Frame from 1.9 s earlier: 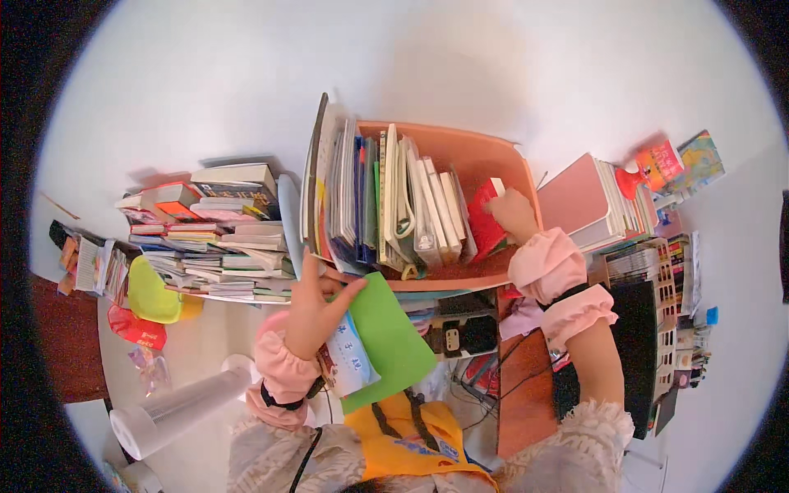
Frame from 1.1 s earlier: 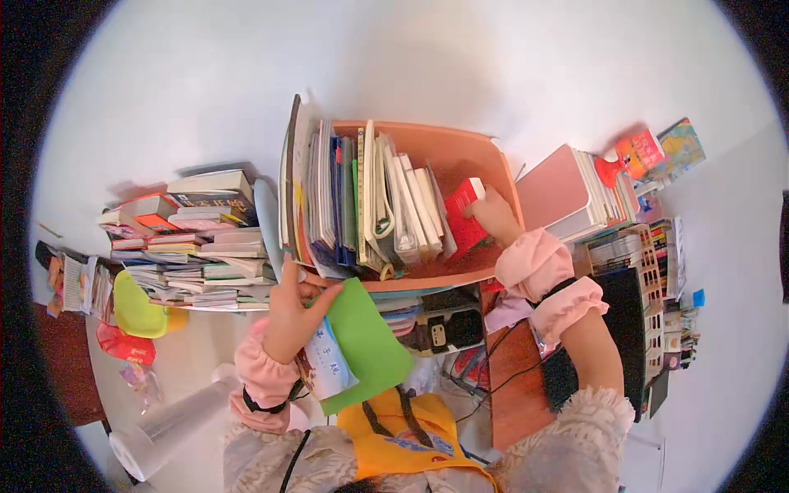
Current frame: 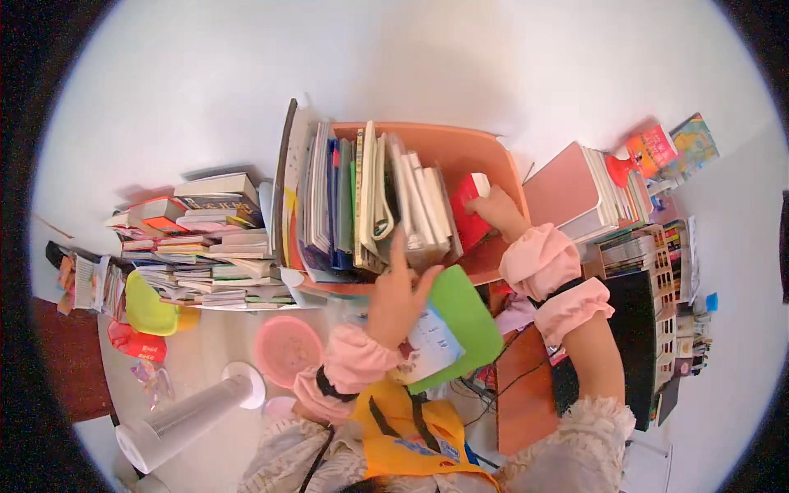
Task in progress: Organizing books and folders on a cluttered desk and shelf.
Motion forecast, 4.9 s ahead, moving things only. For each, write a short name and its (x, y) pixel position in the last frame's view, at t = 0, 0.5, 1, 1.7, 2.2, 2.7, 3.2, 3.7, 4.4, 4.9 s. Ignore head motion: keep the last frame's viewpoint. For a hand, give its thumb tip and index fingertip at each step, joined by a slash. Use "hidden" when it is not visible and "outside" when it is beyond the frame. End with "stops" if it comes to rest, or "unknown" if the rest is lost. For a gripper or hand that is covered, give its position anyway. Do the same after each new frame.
green paper sheet: (462, 323) (460, 304) (471, 346) (449, 359) (460, 353) (459, 349) (432, 361) (484, 343) (482, 341) (475, 330)
blue illustrated booklet: (427, 345) (429, 332) (428, 366) (407, 373) (423, 357) (418, 350) (398, 361) (445, 345) (441, 342) (439, 351)
small red dictionary: (470, 212) (467, 207) (465, 208) (456, 213) (452, 214) (461, 236) (454, 223) stops
small green dictionary: hidden hidden hidden (470, 208) (472, 218) (474, 228) (471, 214) stops
thick red dictionary with yellowed pages: hidden hidden hidden hidden hidden hidden (527, 271) (520, 279) (490, 198) (495, 205)
left hand: (437, 269)/(396, 228) (432, 262)/(403, 216) (429, 286)/(373, 247) (426, 307)/(406, 254) (452, 303)/(451, 270) (448, 294)/(441, 272) (438, 300)/(439, 271) (473, 284)/(490, 245) (471, 281)/(472, 238) (460, 251)/(465, 237)
right hand: (470, 206)/(483, 195) (461, 208)/(480, 197) (454, 210)/(482, 194) (465, 249)/(471, 217) (461, 252)/(443, 174) (466, 265)/(473, 202) (536, 211)/(537, 205) (519, 279)/(536, 271) (487, 212)/(511, 198) (544, 287)/(528, 265)

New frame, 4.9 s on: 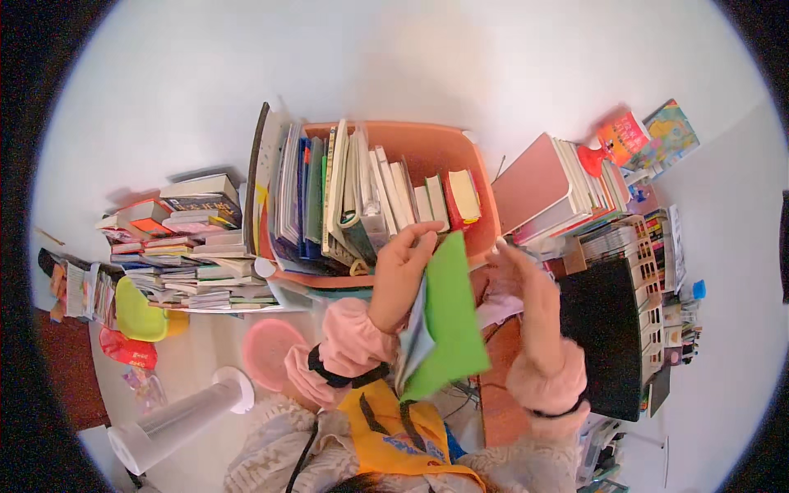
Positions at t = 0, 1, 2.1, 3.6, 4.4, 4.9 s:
green paper sheet: (449, 318) (511, 254) (483, 247) (551, 374) (517, 381) (500, 410)
blue illustrated booklet: (413, 339) (489, 304) (461, 293) (439, 139) (430, 153) (423, 162)
left hand: (430, 240)/(437, 227) (459, 296)/(471, 288) (439, 304)/(436, 277) (415, 130)/(420, 120) (518, 232)/(512, 214) (458, 383)/(470, 376)
right hand: (512, 270)/(498, 252) (499, 312)/(510, 293) (485, 304)/(508, 280) (586, 366)/(586, 361) (553, 381)/(557, 372) (521, 423)/(522, 409)

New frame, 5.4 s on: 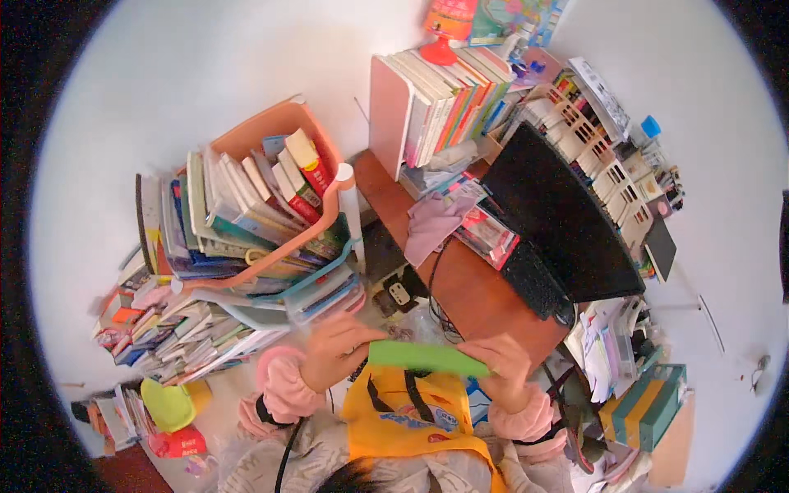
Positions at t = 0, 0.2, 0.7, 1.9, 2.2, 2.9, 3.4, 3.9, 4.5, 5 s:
green paper sheet: (427, 359) (422, 364) (497, 321) (405, 338) (392, 346) (507, 350) (524, 337) (537, 335) stops
lilac cloth: (434, 223) (434, 223) (434, 223) (434, 223) (434, 223) (444, 211) (506, 285) (506, 294) stops
white-backed stationery blister pack: (460, 194) (460, 194) (460, 194) (460, 194) (460, 194) (460, 194) (460, 194) (458, 201) (388, 274) (395, 297)
pen set package with red edge: (487, 235) (487, 235) (487, 235) (487, 235) (487, 235) (487, 235) (487, 235) (480, 232) (463, 231) (503, 273)
left hand: (371, 347)/(381, 340) (382, 365)/(382, 357) (451, 449)/(470, 433) (344, 333)/(352, 319) (357, 331)/(361, 325) (425, 255)/(440, 243) (487, 276)/(487, 261) (436, 220)/(439, 204) (372, 313)/(377, 289) (388, 327)/(397, 308)
right hand: (471, 363)/(466, 350) (461, 369)/(462, 364) (508, 336)/(510, 334) (434, 334)/(430, 327) (440, 341)/(436, 333) (528, 367)/(529, 369) (508, 314)/(521, 300) (489, 266)/(501, 263) (468, 255)/(469, 255) (498, 329)/(491, 318)

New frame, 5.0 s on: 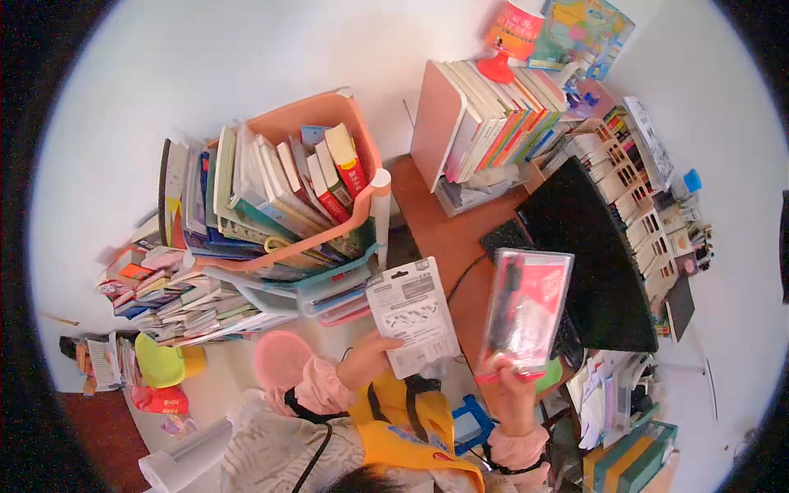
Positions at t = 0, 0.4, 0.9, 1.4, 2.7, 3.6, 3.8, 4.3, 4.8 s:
white-backed stationery blister pack: (413, 316) (404, 334) (415, 333) (374, 309) (417, 367) (376, 218) (338, 169) (358, 150) (355, 120)
pen set package with red edge: (526, 313) (456, 344) (513, 358) (476, 318) (430, 357) (392, 200) (351, 151) (364, 127) (359, 102)
left hand: (399, 341)/(412, 324) (428, 368)/(431, 349) (408, 360)/(415, 340) (369, 344)/(382, 322) (377, 361)/(404, 340) (330, 315)/(335, 302) (314, 323)/(319, 315) (315, 328)/(316, 316) (344, 299)/(347, 277)
right hand: (508, 366)/(504, 353) (463, 400)/(464, 382) (505, 404)/(515, 388) (497, 370)/(495, 362) (455, 377)/(460, 355) (431, 250)/(446, 222) (383, 189)/(398, 162) (391, 157)/(404, 145) (388, 120)/(403, 106)

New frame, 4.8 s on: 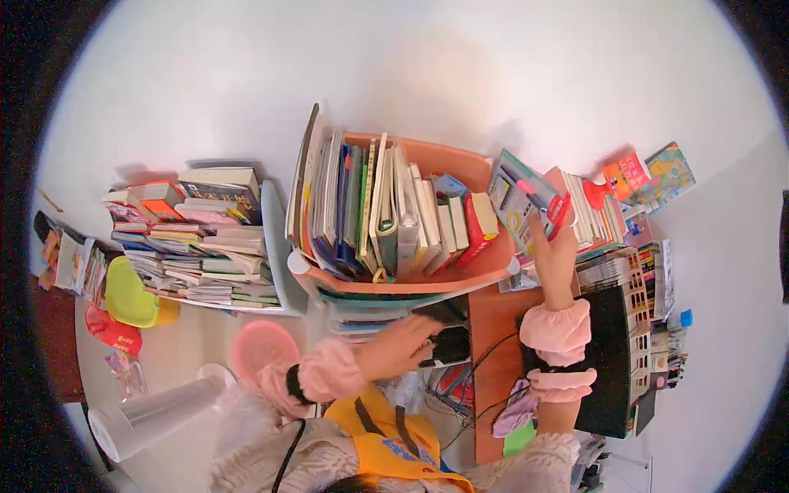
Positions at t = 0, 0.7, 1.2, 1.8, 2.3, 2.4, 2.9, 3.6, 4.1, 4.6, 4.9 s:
white-backed stationery blister pack: (515, 207) (475, 164) (443, 178) (458, 178) stops
pen set package with red edge: (529, 197) (481, 154) (446, 168) (462, 168) stops
left hand: (428, 346)/(439, 329) (489, 271)/(491, 237) (478, 278)/(483, 246) (407, 401)/(419, 386) (317, 341)/(327, 334) (314, 340)/(323, 335) (287, 276)/(269, 250) (293, 269)/(286, 256) stops
right hand: (535, 219)/(545, 209) (507, 163)/(507, 145) (465, 181)/(466, 161) (506, 209)/(502, 195) (448, 421)/(444, 415) (449, 438)/(447, 434) (463, 444)/(467, 438) (494, 268)/(498, 247) (495, 271)/(501, 247) (489, 270)/(499, 244) (496, 277)/(502, 247)

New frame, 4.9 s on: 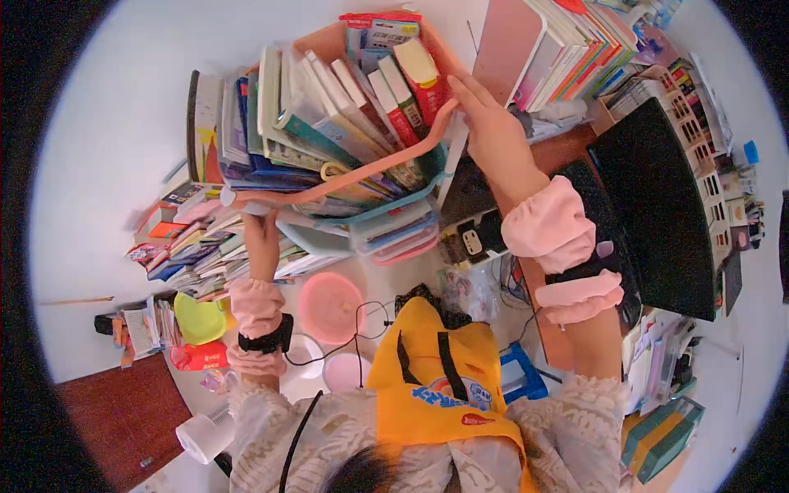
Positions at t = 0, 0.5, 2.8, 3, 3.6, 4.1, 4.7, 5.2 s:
left hand: (273, 212)/(264, 201) (282, 236)/(273, 218) (384, 349)/(382, 339) (384, 294)/(368, 273) (382, 240)/(385, 234) (379, 261)/(366, 251) (375, 253)/(367, 246) (358, 256)/(344, 247)
right hand: (471, 120)/(455, 80) (452, 280)/(453, 259) (440, 312)/(444, 304) (429, 275)/(439, 260) (424, 240)/(421, 231) (420, 239)/(419, 233) (412, 248)/(412, 245) (409, 250)/(411, 248)

